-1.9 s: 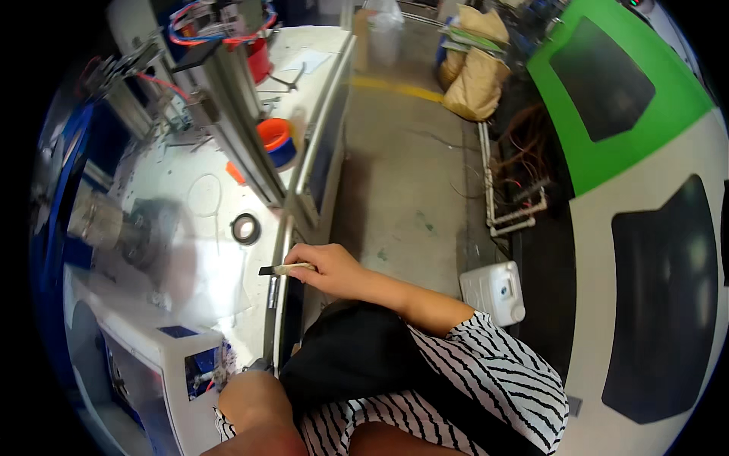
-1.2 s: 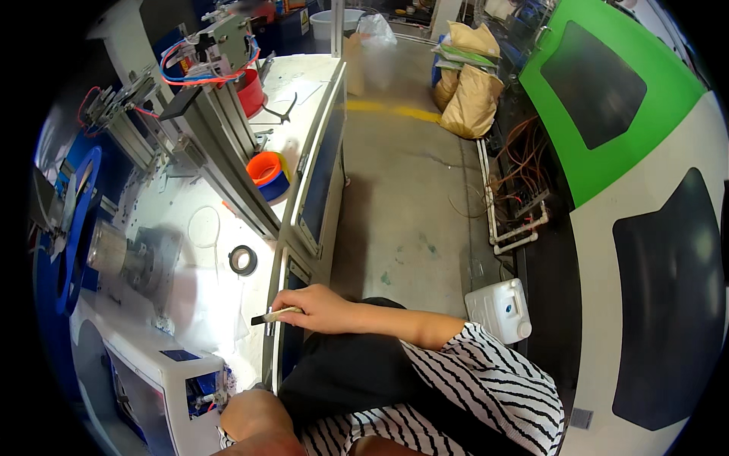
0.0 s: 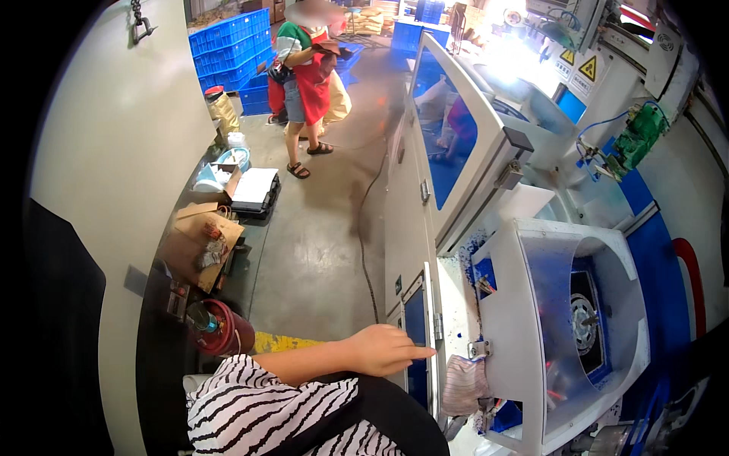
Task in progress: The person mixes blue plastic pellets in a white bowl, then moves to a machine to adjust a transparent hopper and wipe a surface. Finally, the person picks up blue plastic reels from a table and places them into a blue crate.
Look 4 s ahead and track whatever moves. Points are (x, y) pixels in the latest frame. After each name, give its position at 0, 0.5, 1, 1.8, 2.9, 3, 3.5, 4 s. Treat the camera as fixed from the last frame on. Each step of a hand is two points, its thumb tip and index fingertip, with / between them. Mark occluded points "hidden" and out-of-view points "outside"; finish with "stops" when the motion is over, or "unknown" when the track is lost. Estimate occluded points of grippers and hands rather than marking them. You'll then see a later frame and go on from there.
small blade with taped handle: hidden hidden hidden (619, 455) (611, 455) outside outside outside
left hand: (409, 364)/(436, 355) (429, 363)/(458, 362) (460, 385)/(489, 397) (475, 405)/(504, 425) (491, 424)/(510, 439) (493, 426)/(513, 441) (492, 443)/(513, 455) (497, 433)/(521, 443)
right hand: outside outside outside (609, 455)/outside outside outside outside (623, 455)/outside

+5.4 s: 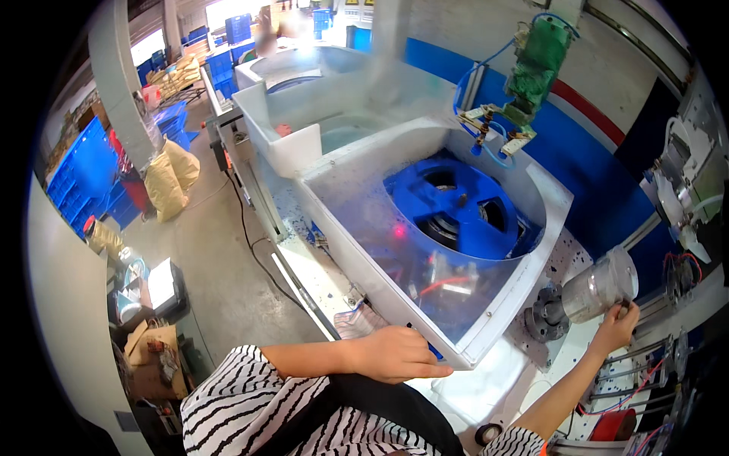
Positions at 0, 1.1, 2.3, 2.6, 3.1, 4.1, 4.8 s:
small blade with taped handle: (623, 309) hidden (616, 329) (583, 361) (535, 398) hidden hidden
worn white cover sheet: (621, 275) (645, 252) (603, 326) (538, 404) (546, 403) hidden (553, 413)
square translucent white sheet: (484, 382) (484, 382) (484, 382) (484, 382) (484, 382) (487, 415) (606, 261)
left hand: (424, 367)/(450, 368) (403, 363)/(429, 366) (353, 373)/(370, 384) (357, 370)/(379, 376) (448, 406)/(462, 399) (519, 410)/(529, 406) (624, 217)/(628, 210)
right hand: (620, 305)/(630, 302) (646, 246)/(639, 242) (606, 337)/(611, 334) (534, 405)/(551, 406) (539, 407)/(546, 406) (554, 413)/(556, 411) (650, 265)/(649, 266)

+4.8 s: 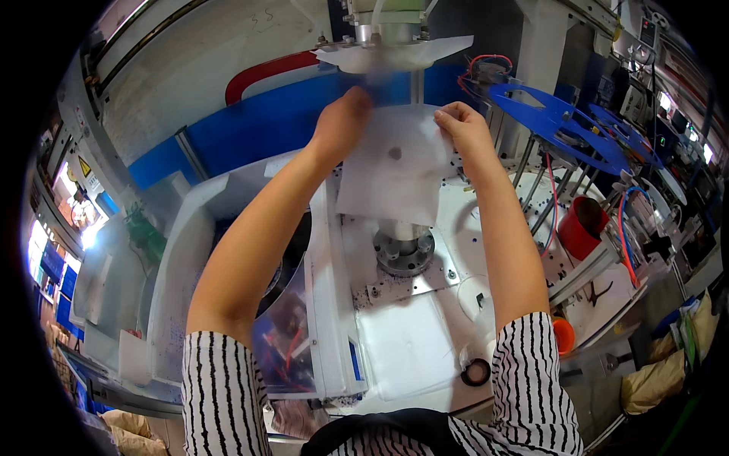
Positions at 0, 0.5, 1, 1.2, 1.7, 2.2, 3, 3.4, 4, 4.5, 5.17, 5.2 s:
square translucent white sheet: (393, 163) (418, 167) (406, 164) stops
white zip tie: (472, 294) (472, 294) (449, 289) (438, 286) (400, 277) (413, 132) (403, 160) (405, 159) (406, 163) (407, 166) stops
left hand: (367, 115)/(367, 104) (409, 161)/(421, 140) (375, 261)/(410, 232) (351, 313)/(399, 289) (426, 203)/(429, 195) (386, 95)/(384, 98) (370, 129)/(367, 128) (367, 136)/(368, 137) (376, 137)/(370, 140) (388, 146)/(385, 128) (395, 156)/(381, 128) (394, 156)/(381, 128)
right hand: (437, 116)/(438, 119) (454, 115)/(455, 115) (456, 281)/(468, 275) (456, 286)/(467, 283) (415, 298)/(427, 290) (456, 135)/(461, 127) (437, 143)/(429, 138) (437, 140)/(429, 136) (431, 139)/(427, 138) (435, 161)/(433, 144) (432, 201)/(417, 156) (430, 202)/(418, 157)

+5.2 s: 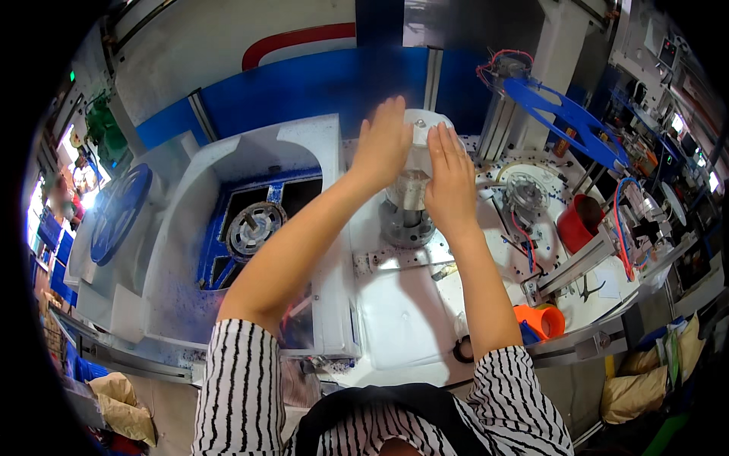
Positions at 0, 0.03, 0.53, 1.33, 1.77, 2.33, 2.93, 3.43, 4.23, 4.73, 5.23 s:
square translucent white sheet: (420, 132) (420, 131) (414, 128) (420, 126) (427, 135) (420, 136) (416, 140) (419, 130) (421, 138) (424, 131) (438, 137)
white zip tie: (420, 142) (420, 141) (411, 140) (415, 142) (457, 139) stops
left hand: (411, 127)/(400, 101) (410, 127)/(399, 100) (398, 123)/(393, 99) (407, 130)/(412, 109) (411, 130)/(413, 108) (418, 109)/(418, 109) (412, 103)/(417, 114) (406, 171)/(438, 158) (417, 184)/(433, 170) (404, 123)/(404, 96) (418, 168)/(427, 133)
right hand: (443, 173)/(433, 128) (441, 174)/(434, 129) (420, 141)/(427, 140) (425, 143)/(427, 142) (490, 142)/(487, 145) (492, 147)/(477, 133) (463, 143)/(437, 135) (453, 144)/(451, 148) (469, 156)/(464, 159) (441, 130)/(448, 120) (456, 157)/(465, 150)

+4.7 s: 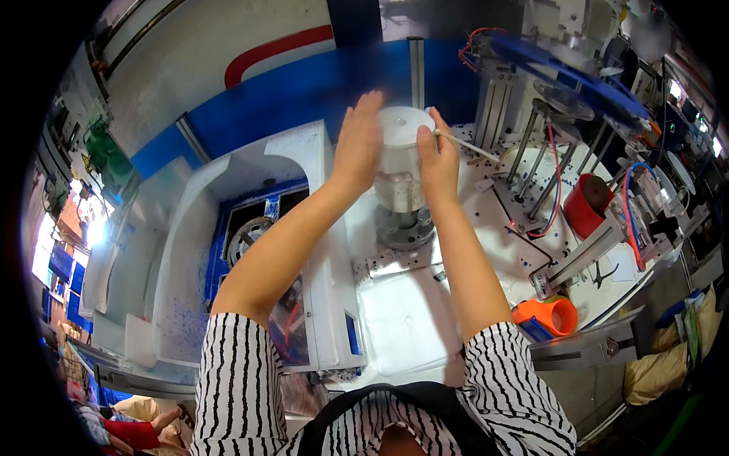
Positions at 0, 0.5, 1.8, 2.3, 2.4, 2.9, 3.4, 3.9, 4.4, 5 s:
square translucent white sheet: (401, 131) (416, 134) hidden hidden hidden (399, 144) stops
orange and blue tape dispenser: (543, 319) (543, 319) (543, 319) (543, 319) (543, 319) (543, 319) (542, 310) (549, 425) (513, 443) (571, 354)
left hand: (379, 125)/(378, 96) (401, 171)/(404, 133) unknown
right hand: (421, 127)/(430, 114) (440, 154)/(452, 144) unknown

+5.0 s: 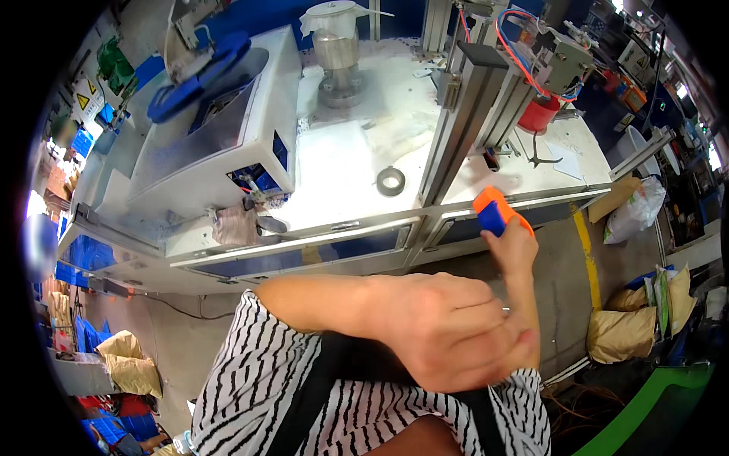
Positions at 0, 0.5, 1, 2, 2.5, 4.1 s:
orange and blue tape dispenser: (499, 214) (467, 160) stops
left hand: (485, 318)/(505, 311) (344, 145)/(353, 136) (273, 28)/(284, 31) (357, 15)/(362, 19) (356, 35)/(365, 30) (337, 35)/(305, 5)
right hand: (483, 235)/(508, 226) (490, 200)/(521, 186) (303, 111)/(309, 91) (294, 40)/(304, 31) (297, 43)/(306, 34) (347, 37)/(356, 39)

